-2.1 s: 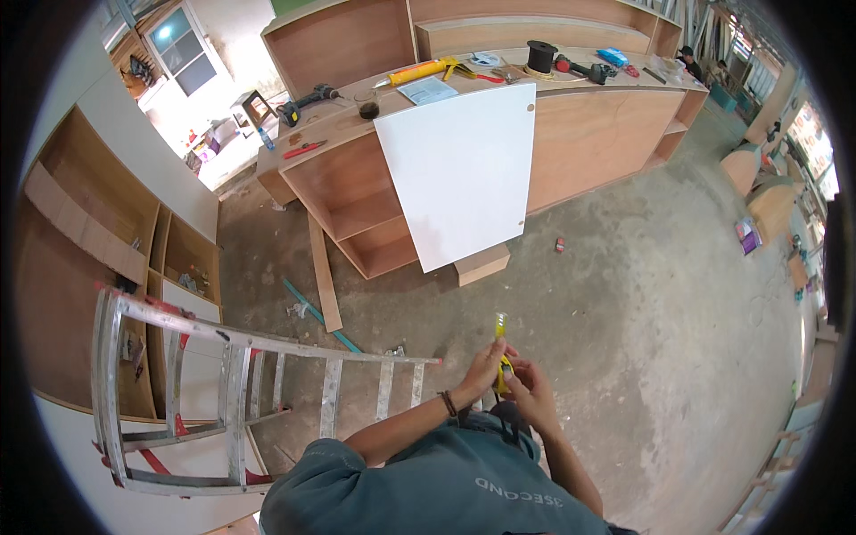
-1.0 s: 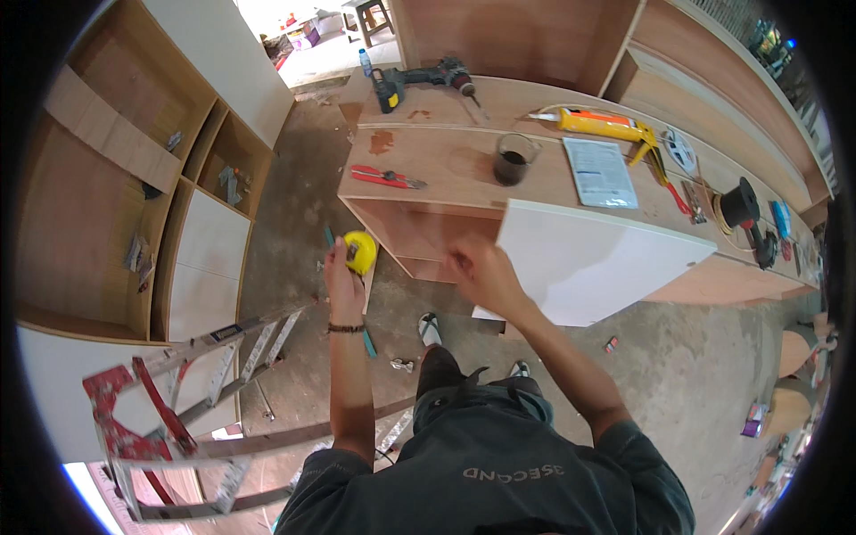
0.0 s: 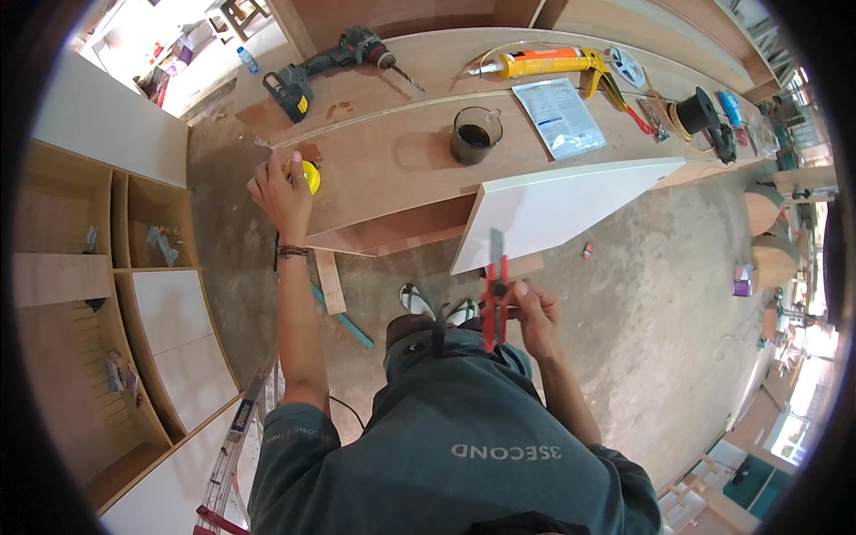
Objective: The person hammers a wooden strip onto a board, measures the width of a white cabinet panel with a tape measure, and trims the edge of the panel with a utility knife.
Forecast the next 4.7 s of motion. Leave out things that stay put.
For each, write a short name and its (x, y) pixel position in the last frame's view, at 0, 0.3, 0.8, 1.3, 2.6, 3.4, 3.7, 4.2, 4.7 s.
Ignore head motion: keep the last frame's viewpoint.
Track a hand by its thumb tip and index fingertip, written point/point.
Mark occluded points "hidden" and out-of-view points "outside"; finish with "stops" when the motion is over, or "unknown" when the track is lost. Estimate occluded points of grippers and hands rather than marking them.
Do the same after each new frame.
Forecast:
red utility knife: (496, 292) (542, 292) (518, 224) (492, 200) stops
left hand: (299, 155)/(284, 152) (463, 211)/(455, 188) (476, 216)/(464, 198) (484, 218)/(485, 207) stops
right hand: (504, 294)/(503, 286) (531, 294)/(538, 278) (514, 230)/(515, 226) (487, 213)/(491, 211) (487, 211)/(492, 206) (486, 212)/(495, 213) stops

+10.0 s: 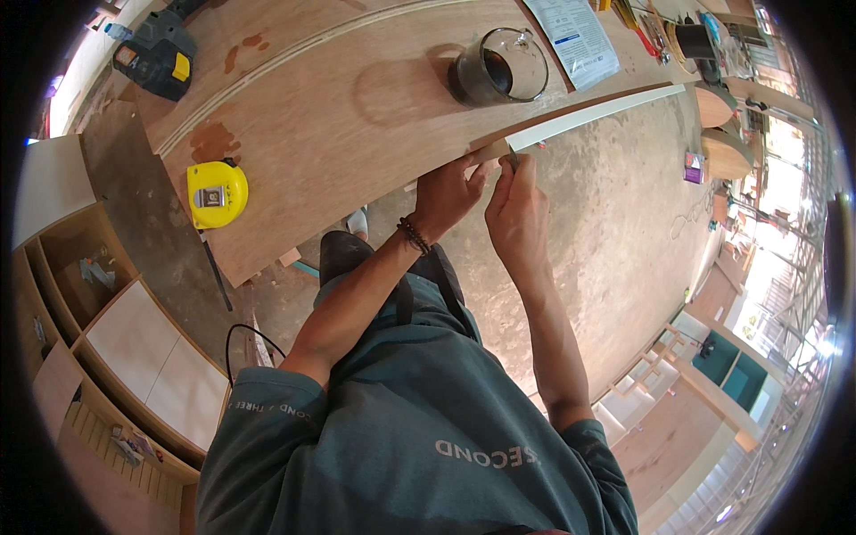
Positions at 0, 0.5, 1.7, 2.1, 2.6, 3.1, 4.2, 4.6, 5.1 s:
red utility knife: (512, 159) (513, 156) (524, 192) (516, 167) (513, 152) (511, 151) (502, 157) (497, 152) (491, 147)
left hand: (486, 167)/(483, 154) (484, 166)/(483, 151) (495, 164)/(480, 147) (488, 164)/(476, 152) (485, 165)/(482, 146) (482, 162)/(476, 148) (469, 187)/(463, 167) (509, 167)/(506, 131) (501, 154)/(497, 129)
right hand: (503, 167)/(506, 161) (500, 173)/(510, 161) (509, 205)/(524, 174) (504, 178)/(507, 165) (504, 164)/(506, 158) (503, 165)/(504, 154) (490, 166)/(498, 165) (470, 172)/(488, 168) (472, 164)/(482, 161)

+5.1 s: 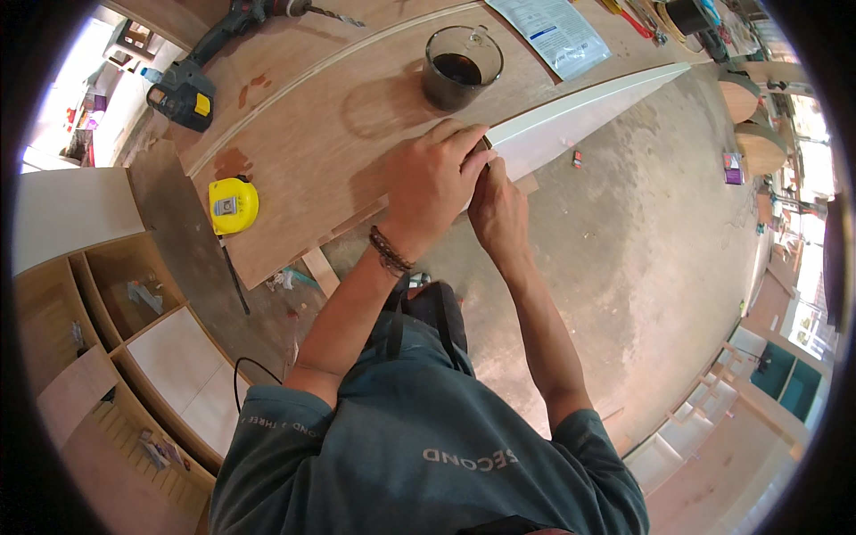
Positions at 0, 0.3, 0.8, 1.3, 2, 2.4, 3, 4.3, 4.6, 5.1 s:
red utility knife: (488, 151) (485, 149) (514, 218) (506, 221) (507, 225) (505, 235) (508, 232) (490, 235) (482, 239) (477, 241)
left hand: (489, 152)/(481, 129) (491, 147)/(478, 121) (496, 136)/(483, 115) (486, 156)/(462, 144) (474, 148)/(472, 122) (470, 165)/(472, 138) (476, 149)/(478, 125) (489, 165)/(474, 153) (482, 168)/(470, 154) (485, 153)/(473, 141)
right hand: (475, 173)/(485, 168) (473, 168)/(487, 165) (494, 156)/(498, 148) (483, 175)/(488, 174) (479, 168)/(493, 158) (476, 181)/(490, 170) (494, 178)/(498, 164) (478, 176)/(485, 174) (473, 181)/(481, 181) (469, 184)/(476, 185)

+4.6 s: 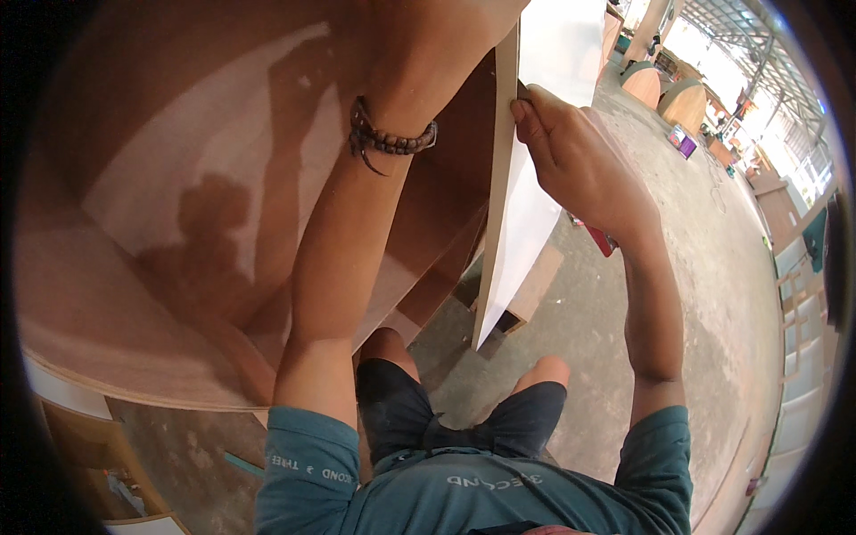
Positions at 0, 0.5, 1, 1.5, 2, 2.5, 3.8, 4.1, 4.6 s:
red utility knife: (599, 238) (587, 262) (585, 265) (511, 162) (509, 214) (510, 224) (509, 233) (509, 240) (504, 248)
left hand: outside outside outside outside outside (483, 133)/(482, 128) (480, 213)/(489, 212) (481, 224)/(491, 221) (480, 234)/(488, 232)
right hand: (524, 107)/(533, 121) (517, 142)/(527, 153) (515, 151)/(527, 165) (508, 176)/(521, 187) (509, 224)/(520, 228) (508, 235)/(521, 239) (504, 245)/(512, 247) (502, 252)/(512, 254) (501, 261)/(509, 264)

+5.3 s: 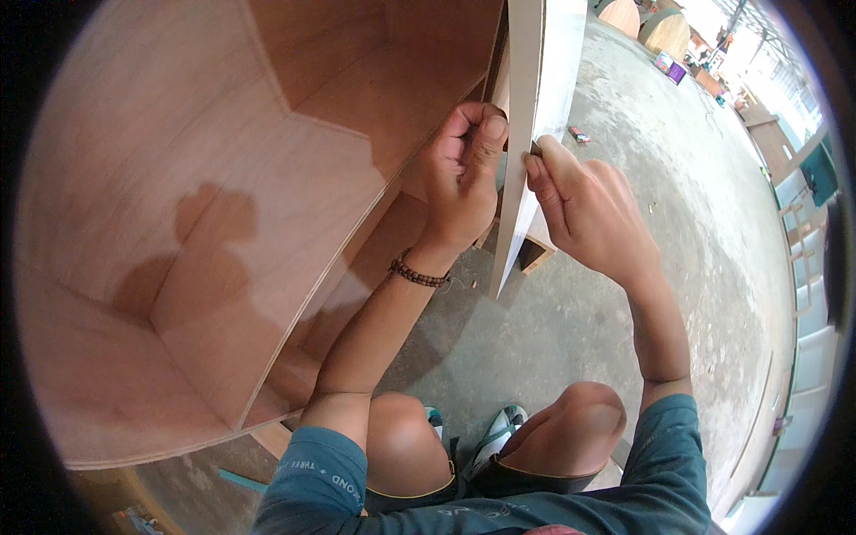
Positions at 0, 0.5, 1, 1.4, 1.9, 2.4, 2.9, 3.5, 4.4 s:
red utility knife: (535, 150) (542, 151) (535, 159) (531, 176) (531, 189) (531, 191) (538, 195) (530, 198) (523, 228)
thin wooden edge strip: (519, 134) (527, 65) (515, 215) (512, 220) (510, 217) (518, 118) (520, 217) stops
left hand: (495, 118)/(503, 124) (555, 37)/(520, 10) (557, 42)/(533, 15) (560, 37)/(536, 9) (547, 34)/(525, 16) (541, 102)/(511, 87) (554, 97)/(525, 96) (548, 88)/(528, 94) (555, 87)/(531, 99)
right hand: (531, 167)/(547, 173) (534, 161)/(545, 164) (531, 175)/(542, 179) (529, 190)/(536, 190) (529, 204)/(542, 207) (529, 209)/(544, 209) (540, 213)/(546, 212) (528, 216)/(541, 214) (523, 244)/(536, 242)

